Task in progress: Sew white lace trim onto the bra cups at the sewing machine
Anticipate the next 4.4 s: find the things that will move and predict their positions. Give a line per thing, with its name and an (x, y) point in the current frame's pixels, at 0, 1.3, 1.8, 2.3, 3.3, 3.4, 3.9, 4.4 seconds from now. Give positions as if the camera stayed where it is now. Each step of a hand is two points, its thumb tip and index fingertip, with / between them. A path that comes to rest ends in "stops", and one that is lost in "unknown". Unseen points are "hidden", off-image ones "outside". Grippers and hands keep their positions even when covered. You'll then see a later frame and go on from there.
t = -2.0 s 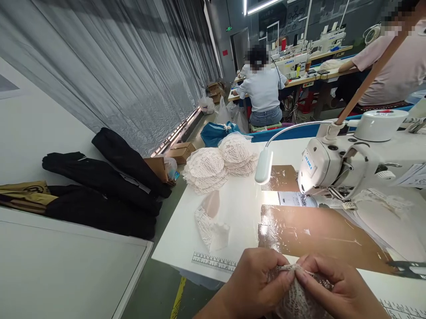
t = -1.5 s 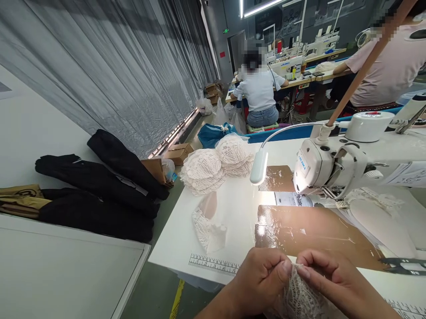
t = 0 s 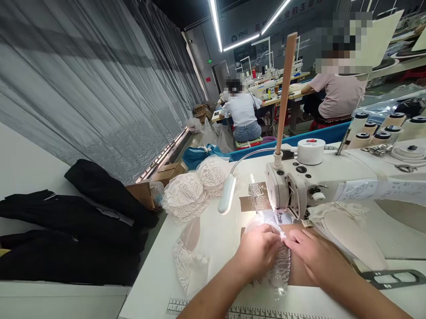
white lace bra cup: (272, 253) (266, 228) (253, 228) (234, 209) stops
left hand: (282, 246)/(285, 249) (275, 228)/(278, 217) (259, 238)/(254, 219) (195, 205)/(186, 181) (189, 194)/(185, 184) (189, 194)/(185, 184) (189, 164)/(189, 159) (206, 160)/(211, 167)
right hand: (299, 248)/(288, 251) (303, 240)/(280, 229) unknown

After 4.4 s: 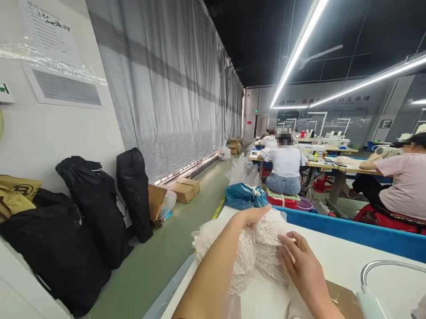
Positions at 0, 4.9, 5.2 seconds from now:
white lace bra cup: (298, 309) outside hidden

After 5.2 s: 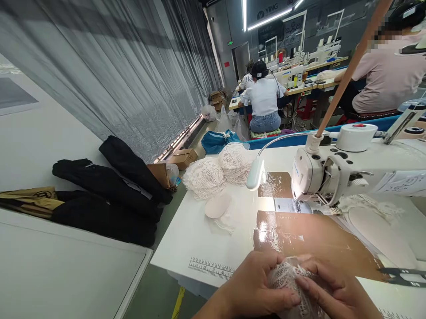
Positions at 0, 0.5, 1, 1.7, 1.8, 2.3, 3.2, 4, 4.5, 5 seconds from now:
white lace bra cup: (293, 287) (299, 287) (308, 287) (275, 225) (283, 218) (283, 228) (277, 207) (295, 250) (295, 247) (287, 234)
left hand: (301, 306)/(294, 279) (299, 275)/(291, 275) (306, 274)/(300, 274) (289, 222)/(289, 231) (302, 233)/(302, 239) (300, 231)/(304, 228) (295, 215)/(299, 208) (302, 262)/(309, 254) (300, 237)/(303, 218) (290, 224)/(297, 206)
right hand: (297, 278)/(298, 292) (298, 268)/(306, 282) (309, 265)/(313, 275) (332, 231)/(321, 230) (322, 229)/(312, 231) (323, 236)/(302, 227) (322, 230)/(299, 218) (317, 231)/(304, 226) (318, 229)/(302, 224) (318, 223)/(300, 216)

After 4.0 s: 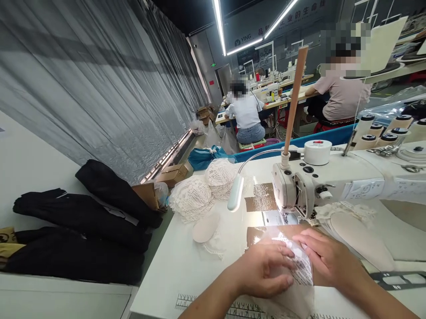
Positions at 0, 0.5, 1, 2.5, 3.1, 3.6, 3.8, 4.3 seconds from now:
white lace bra cup: (286, 270) (287, 266) (278, 251) (267, 240) (267, 241) (268, 242) (267, 241) (265, 228)
left hand: (292, 284)/(299, 273) (290, 254)/(291, 232) (280, 240)/(285, 220) (281, 252)/(294, 250) (287, 254)/(294, 246) (283, 252)/(289, 240) (284, 249)/(291, 240) (277, 236)/(287, 225)
right hand: (306, 245)/(294, 240) (307, 242)/(292, 238) (305, 235)/(289, 230) (311, 255)/(301, 258) (311, 253)/(296, 252) (313, 254)/(300, 255) (311, 252)/(299, 254) (305, 239)/(290, 236)

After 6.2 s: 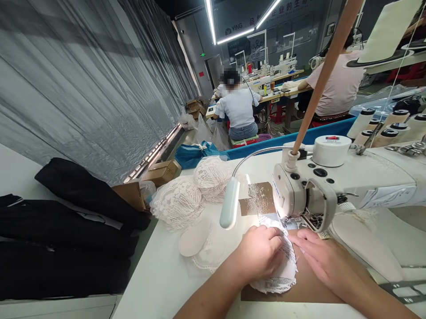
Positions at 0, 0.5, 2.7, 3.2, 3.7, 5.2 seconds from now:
white lace bra cup: (272, 255) (270, 247) (258, 221) (258, 221) (258, 221) (263, 229)
left hand: (283, 253)/(283, 246) (280, 249)/(287, 234) (171, 196)/(167, 196) (162, 180)/(159, 178) (158, 192)/(159, 186) (283, 251)/(287, 239)

